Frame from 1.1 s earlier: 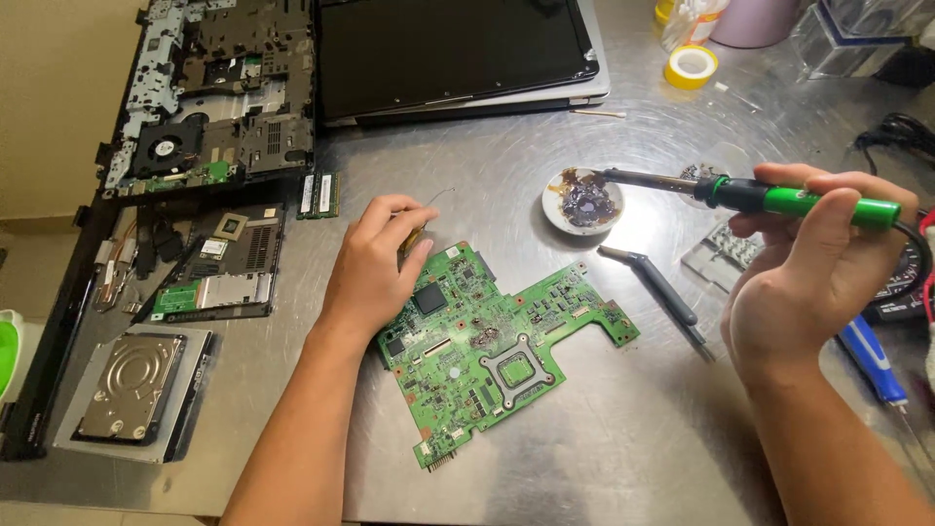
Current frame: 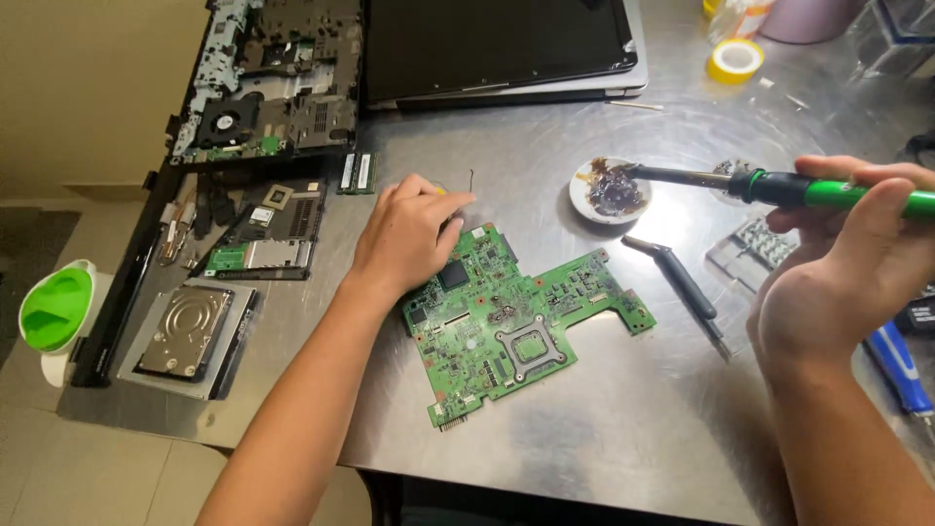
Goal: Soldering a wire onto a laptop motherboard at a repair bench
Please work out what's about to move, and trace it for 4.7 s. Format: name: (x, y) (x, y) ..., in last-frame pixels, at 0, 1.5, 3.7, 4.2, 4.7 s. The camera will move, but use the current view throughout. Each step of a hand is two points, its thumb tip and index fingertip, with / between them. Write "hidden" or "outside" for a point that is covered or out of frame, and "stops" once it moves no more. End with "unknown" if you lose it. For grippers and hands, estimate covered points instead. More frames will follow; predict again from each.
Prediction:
green-handled soldering iron: (782, 188) (812, 181) outside outside outside
green laptop motherboard: (504, 321) (458, 215) (505, 259) stops
left hand: (455, 224)/(470, 199) (349, 184)/(337, 186) unknown
right hand: (903, 184)/(875, 184) outside/(901, 174) outside outside outside

